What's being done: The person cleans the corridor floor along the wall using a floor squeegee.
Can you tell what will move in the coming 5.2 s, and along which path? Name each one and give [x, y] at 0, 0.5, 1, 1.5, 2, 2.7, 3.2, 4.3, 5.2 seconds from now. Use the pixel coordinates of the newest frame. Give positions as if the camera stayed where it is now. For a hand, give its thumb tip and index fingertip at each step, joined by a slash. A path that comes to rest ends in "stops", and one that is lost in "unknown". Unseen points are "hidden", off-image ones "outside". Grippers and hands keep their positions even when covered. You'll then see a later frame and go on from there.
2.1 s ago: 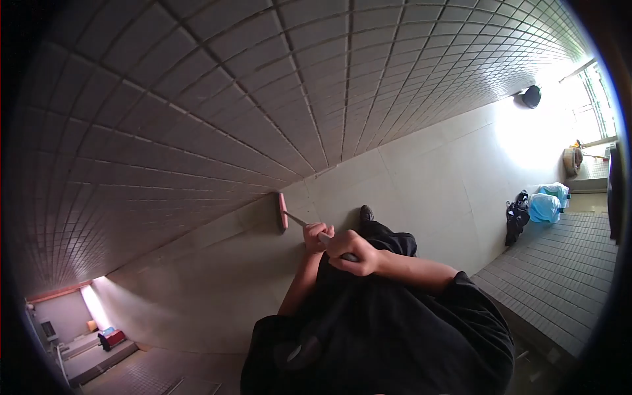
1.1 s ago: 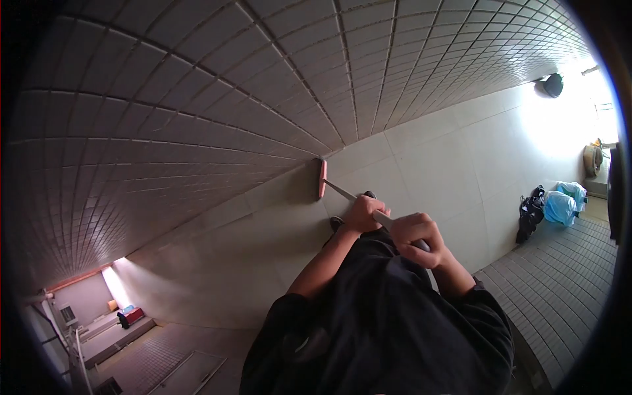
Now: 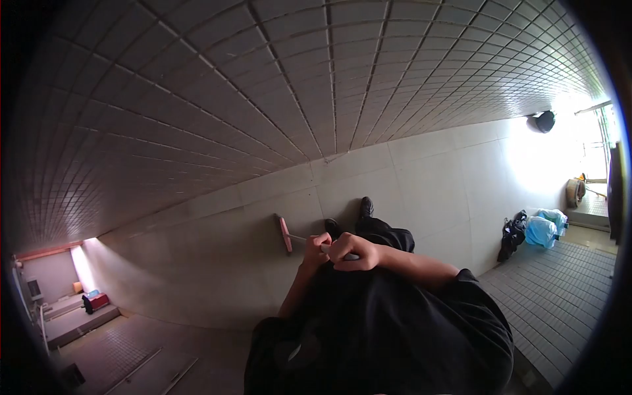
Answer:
pink-headed floor squeegee with gray handle: [285, 235] [268, 245] [263, 251] [288, 227] [347, 181] [347, 176] [325, 201] [353, 173] [388, 174]
left hand: [335, 246]/[327, 246] [318, 250]/[314, 249] [313, 255]/[303, 257] [341, 232]/[329, 238] [376, 208]/[363, 215] [365, 228]/[352, 235] [355, 243]/[341, 252] [392, 199]/[378, 202] [415, 235]/[399, 237]
right hand: [336, 267]/[353, 261] [307, 270]/[315, 271] [289, 289]/[297, 290] [339, 252]/[353, 251] [378, 242]/[392, 240] [349, 314]/[365, 302] [351, 315]/[369, 305] [413, 220]/[414, 224] [433, 305]/[448, 294]

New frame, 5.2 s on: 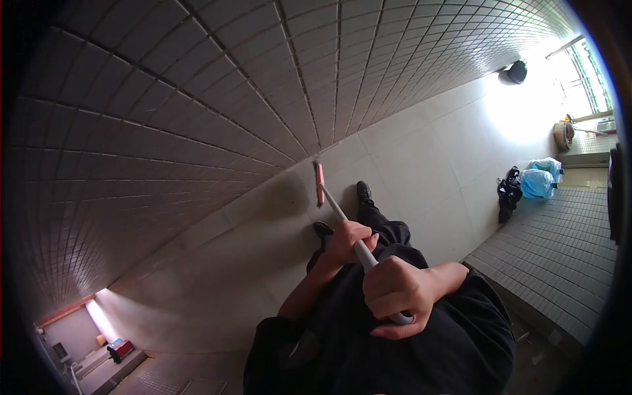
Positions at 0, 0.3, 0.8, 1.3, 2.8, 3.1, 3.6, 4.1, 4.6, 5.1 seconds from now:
pink-headed floor squeegee with gray handle: [320, 185] [278, 217] [265, 256] [280, 245] [341, 145] [299, 205] [257, 290] [260, 276] [302, 194] [346, 174]
left hand: [376, 235]/[360, 241] [344, 242]/[330, 250] [320, 261]/[310, 268] [330, 254]/[319, 261] [380, 201]/[371, 212] [364, 230]/[352, 241] [318, 274]/[310, 283] [319, 262]/[312, 272] [353, 216]/[343, 226] [381, 223]/[367, 231]
right hand: [373, 326]/[395, 311] [351, 300]/[371, 289] [312, 300]/[328, 288] [322, 293]/[337, 283] [416, 281]/[427, 260] [389, 306]/[403, 280] [313, 314]/[326, 301] [310, 316]/[321, 303] [362, 286]/[376, 275] [405, 305]/[420, 287]

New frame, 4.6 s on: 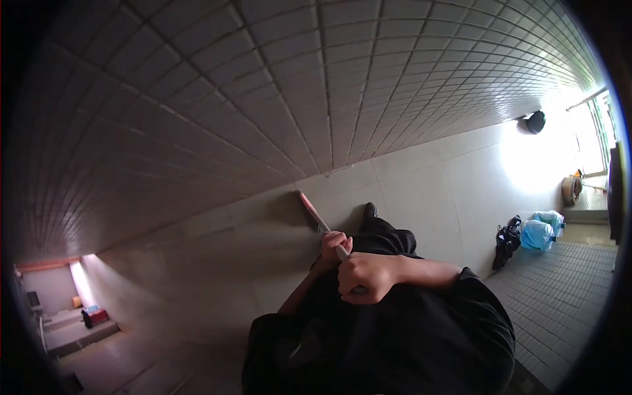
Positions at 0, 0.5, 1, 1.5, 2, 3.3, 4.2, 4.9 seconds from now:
pink-headed floor squeegee with gray handle: [309, 207] [352, 197] [300, 232] [338, 211] [376, 173] [401, 165] [321, 231] [351, 176]
left hand: [352, 237]/[341, 244] [375, 248]/[362, 252] [338, 251]/[326, 255] [360, 236]/[346, 239] [389, 209]/[378, 210] [416, 229]/[401, 229] [352, 250]/[342, 250] [363, 230]/[354, 236]
right hand: [347, 298]/[361, 291] [382, 321]/[399, 308] [351, 294]/[358, 293] [362, 271]/[375, 271] [414, 218]/[422, 222] [442, 255]/[455, 254] [355, 262]/[374, 259] [355, 307]/[362, 298]

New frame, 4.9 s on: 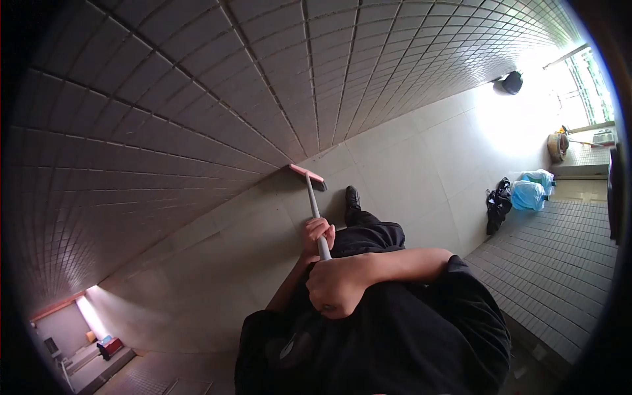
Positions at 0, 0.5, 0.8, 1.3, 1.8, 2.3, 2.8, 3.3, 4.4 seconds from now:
pink-headed floor squeegee with gray handle: [307, 174] [304, 177] [300, 174] [275, 206] [247, 231] [259, 220] [318, 169] [399, 120] [460, 107]
left hand: [333, 225]/[324, 233] [336, 223]/[329, 234] [327, 221]/[322, 233] [319, 241]/[313, 253] [307, 237]/[297, 245] [314, 234]/[304, 241] [357, 198]/[348, 206] [416, 157]/[408, 164] [469, 159]/[461, 160]
right hand: [325, 314]/[333, 303] [348, 318]/[347, 307] [338, 319]/[337, 308] [322, 345]/[330, 333] [294, 296]/[308, 291] [294, 288]/[305, 286] [385, 227]/[396, 222] [461, 166]/[464, 168] [519, 162]/[522, 164]

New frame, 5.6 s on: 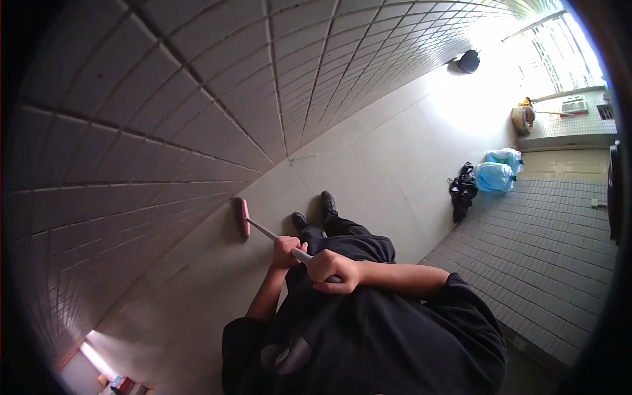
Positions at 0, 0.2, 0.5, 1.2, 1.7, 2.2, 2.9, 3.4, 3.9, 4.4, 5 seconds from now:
pink-headed floor squeegee with gray handle: [246, 218] [236, 218] [234, 221] [329, 175] [381, 138] [373, 157] [296, 279] [308, 268] [330, 218] [343, 206] [317, 274]
left hand: [308, 243]/[294, 250] [305, 239]/[292, 246] [299, 243]/[287, 250] [369, 194]/[357, 202] [416, 168]/[407, 173] [425, 198]/[415, 201] [355, 268]/[346, 278] [363, 252]/[353, 263] [386, 240]/[375, 251] [398, 233]/[388, 243] [329, 276]/[329, 288]
right hand: [317, 286]/[334, 278] [311, 280]/[328, 272] [305, 291]/[321, 282] [415, 220]/[421, 216] [468, 179]/[473, 177] [494, 221]/[498, 209] [385, 307]/[393, 291] [393, 306]/[405, 293] [422, 315]/[428, 305] [444, 313]/[449, 297] [588, 304]/[588, 306]

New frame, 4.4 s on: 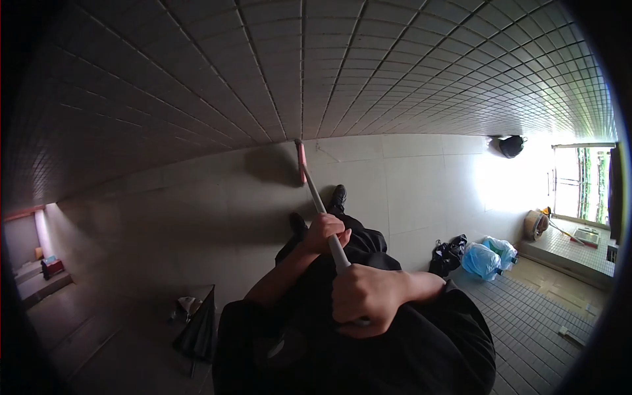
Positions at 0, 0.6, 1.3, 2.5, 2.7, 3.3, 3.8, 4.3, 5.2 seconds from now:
pink-headed floor squeegee with gray handle: [303, 164] [255, 231] [251, 242] [248, 262] [248, 262] [252, 259] [248, 256] [242, 255] [263, 230]
left hand: [349, 232]/[333, 236] [264, 239]/[258, 251] [278, 234]/[272, 238] [295, 255]/[284, 260] [295, 254]/[284, 260] [300, 252]/[288, 257] [296, 246]/[285, 253] [294, 248]/[282, 256] [302, 242]/[292, 248]

